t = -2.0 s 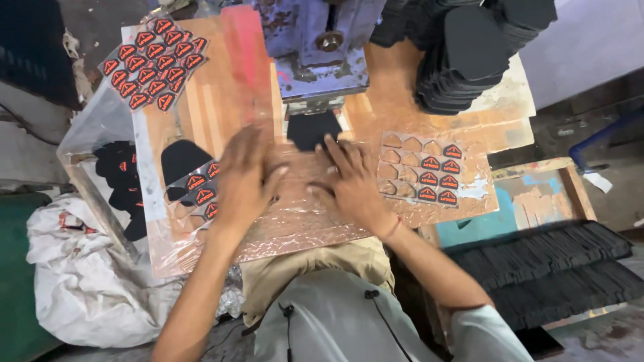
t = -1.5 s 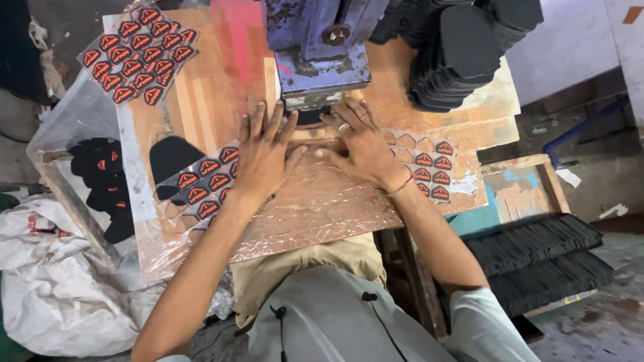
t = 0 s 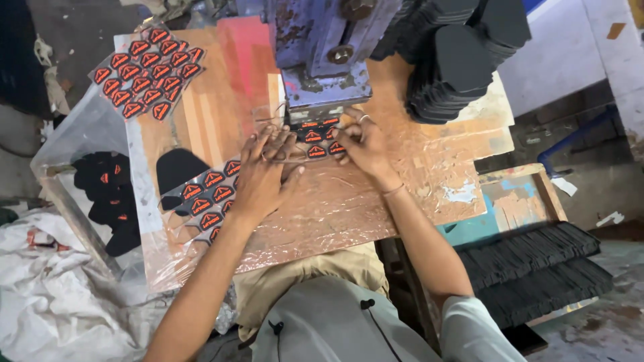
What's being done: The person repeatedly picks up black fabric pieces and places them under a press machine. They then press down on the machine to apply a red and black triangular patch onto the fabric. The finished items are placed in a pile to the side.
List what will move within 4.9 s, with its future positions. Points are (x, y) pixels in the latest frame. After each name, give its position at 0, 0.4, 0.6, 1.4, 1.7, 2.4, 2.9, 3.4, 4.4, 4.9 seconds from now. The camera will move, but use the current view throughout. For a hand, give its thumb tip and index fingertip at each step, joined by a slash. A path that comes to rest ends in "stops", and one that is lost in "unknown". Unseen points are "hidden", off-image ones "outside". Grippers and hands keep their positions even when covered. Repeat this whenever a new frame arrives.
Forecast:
clear sheet of red and black patches (fewer patches): (305, 135) (302, 134) (302, 133) (295, 136) (295, 136) (295, 136) (295, 136) (309, 130) (185, 189) (185, 189)
clear sheet of red and black patches (more patches): (201, 204) (201, 204) (201, 204) (166, 239) (281, 234) (350, 230) (401, 188) (431, 169) stops
black fabric piece: (180, 173) (180, 173) (180, 173) (111, 216) (236, 205) (221, 198) hidden hidden hidden hidden
black fabric piece: (312, 131) (312, 131) (312, 131) (312, 131) (312, 131) (312, 131) (312, 131) (302, 117) (190, 160) (190, 160)
black fabric piece: hidden hidden hidden hidden hidden hidden hidden hidden (299, 127) (312, 123)
left hand: (301, 170)/(291, 135) (298, 165)/(293, 132) (298, 165)/(293, 131) (151, 229)/(130, 223) (256, 225)/(238, 205) (234, 215)/(177, 163) (145, 177)/(99, 159) (311, 119)/(258, 63) (292, 155)/(268, 110) (305, 163)/(291, 126)
right hand: (336, 134)/(343, 109) (337, 130)/(340, 109) (336, 129)/(338, 133) (361, 189)/(363, 171) (296, 215)/(296, 188) (377, 205)/(377, 206) (428, 168)/(434, 158) (467, 91)/(497, 41) (309, 170)/(316, 124) (334, 166)/(341, 133)

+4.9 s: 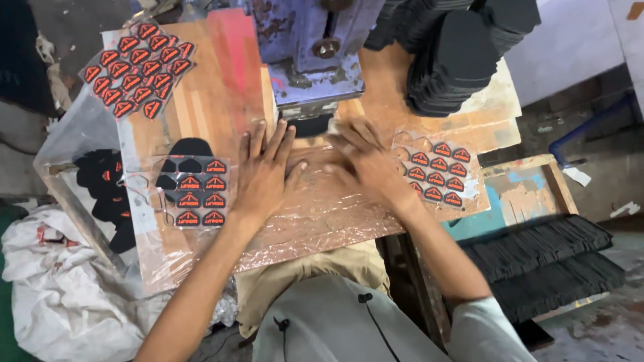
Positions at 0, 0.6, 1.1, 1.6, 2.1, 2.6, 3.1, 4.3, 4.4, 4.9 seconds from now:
clear sheet of red and black patches (fewer patches): (181, 191) (181, 191) (181, 191) (181, 191) (174, 192) (273, 207) (272, 213) (415, 157) stops
clear sheet of red and black patches (more patches): (431, 171) (354, 156) (321, 126) (323, 128) (319, 134) (319, 134) (319, 134) (303, 134) (316, 129) (218, 182)
black fabric piece: (187, 163) (187, 163) (187, 163) (187, 163) (170, 160) (262, 179) (271, 178) hidden hidden hidden
black fabric piece: (310, 126) (312, 129) (312, 129) (312, 129) (312, 129) (312, 129) (312, 129) (287, 128) (299, 121) (184, 155)
left hand: (304, 164)/(289, 127) (300, 166)/(290, 128) (305, 165)/(287, 123) (308, 163)/(290, 126) (177, 189)/(114, 150) (273, 199)/(256, 184) (273, 229)/(253, 150) (284, 124)/(249, 84) (303, 123)/(286, 90) (200, 175)/(177, 153)
right hand: (333, 167)/(340, 134) (382, 168)/(380, 161) (356, 121)/(352, 107) (356, 125)/(357, 104) (381, 165)/(382, 143) (293, 199)/(300, 195) (318, 233)/(311, 225) (449, 126)/(481, 94) (456, 95)/(493, 48) (447, 135)/(448, 124)

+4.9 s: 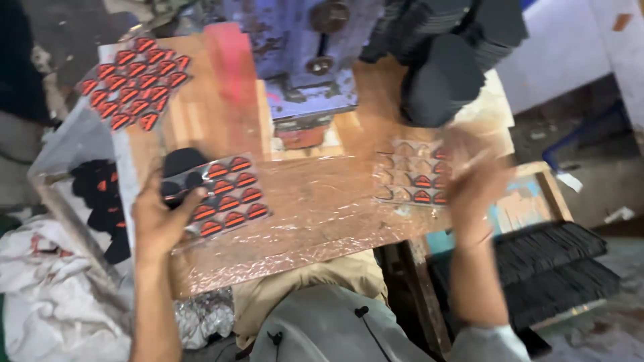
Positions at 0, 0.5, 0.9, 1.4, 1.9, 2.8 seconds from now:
clear sheet of red and black patches (fewer patches): (413, 173) (413, 173) (413, 173) (469, 190) (297, 164) (290, 139)
clear sheet of red and black patches (more patches): (216, 198) (162, 213) stops
black fabric piece: (184, 172) (133, 189) stops
left hand: (199, 191)/(178, 170) (296, 169)/(276, 132) (300, 180)/(288, 143) (298, 182)/(286, 147) (294, 190)/(289, 147) (297, 183)/(288, 149)
right hand: (440, 152)/(441, 141) (309, 185)/(312, 138) (314, 178)/(317, 146) (494, 198)/(496, 196) (332, 175)/(328, 154) (331, 141)/(332, 136)

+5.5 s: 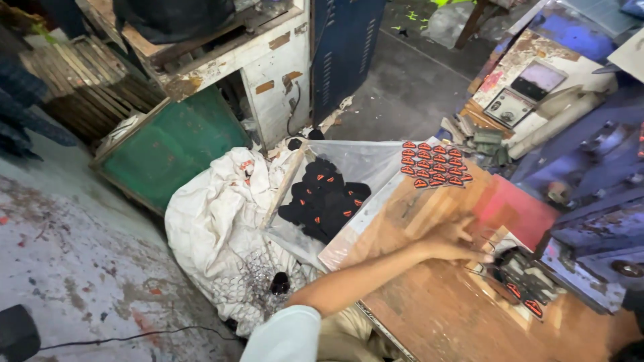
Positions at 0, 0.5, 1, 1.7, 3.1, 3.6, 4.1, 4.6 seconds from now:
clear sheet of red and black patches (fewer patches): (511, 280) (513, 286) (424, 263) (427, 230) stops
clear sheet of red and black patches (more patches): (405, 221) (405, 221) (405, 221) (405, 221) outside (524, 313) (557, 301) (557, 303)
black fabric piece: (506, 267) (518, 268) (421, 248) (425, 220) stops
left hand: (487, 262)/(471, 249) (505, 283)/(509, 242) (420, 269)/(423, 225) (509, 304)/(524, 266) (496, 309)/(511, 282) (490, 302)/(519, 281) (499, 307)/(516, 268) (496, 305)/(513, 280)

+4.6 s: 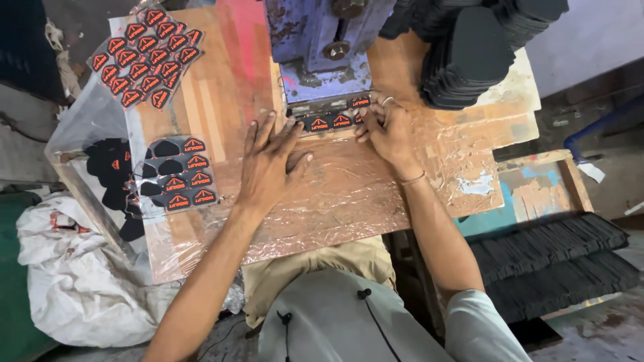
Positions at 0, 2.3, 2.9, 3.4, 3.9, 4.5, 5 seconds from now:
clear sheet of red and black patches (more patches): (328, 114) (312, 134) (312, 134) (288, 131) (231, 176) (177, 167) (177, 167)
black fabric piece: (162, 169) (151, 181) hidden hidden hidden hidden hidden
black fabric piece: (320, 121) (320, 121) (320, 121) (278, 105) (201, 168) (150, 167) (150, 167)
black fabric piece: hidden hidden hidden hidden hidden (322, 136) (325, 117)
left hand: (309, 157)/(299, 123) (163, 179)/(115, 170) (276, 124)/(231, 94) (304, 133)/(279, 90) (219, 187)/(205, 171) (267, 152)/(232, 111) (316, 152)/(303, 115)

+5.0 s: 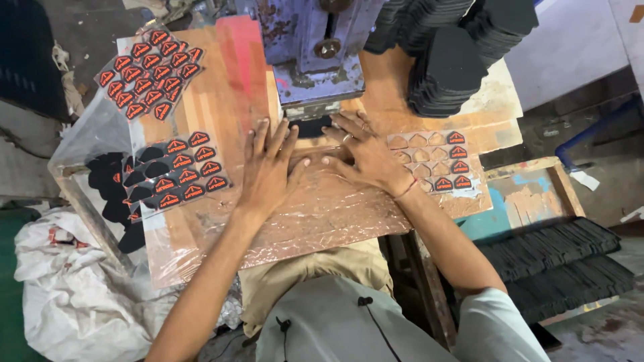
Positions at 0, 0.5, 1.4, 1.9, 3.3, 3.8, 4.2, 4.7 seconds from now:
clear sheet of red and black patches (fewer patches): (431, 162) (453, 172) (307, 140) (295, 142) (300, 116) (287, 115) stops
clear sheet of red and black patches (more patches): (176, 172) (176, 172) (176, 172) (176, 172) (176, 172) (176, 172) (131, 218) (246, 245)
black fabric piece: (148, 174) (148, 174) (148, 174) (148, 174) (148, 174) (148, 174) (105, 220) (275, 180)
left hand: (306, 162)/(293, 127) (308, 158)/(297, 126) (308, 167)/(298, 132) (307, 167)/(296, 132) (311, 167)/(291, 128) (276, 173)/(247, 131) (155, 226)/(136, 212) (282, 189)/(259, 167)
right hand: (327, 161)/(326, 127) (484, 178)/(492, 174) (330, 133)/(323, 131) (329, 130)/(325, 126) (342, 121)/(345, 117) (347, 133)/(343, 123) (356, 194)/(351, 175) (295, 232)/(295, 228)

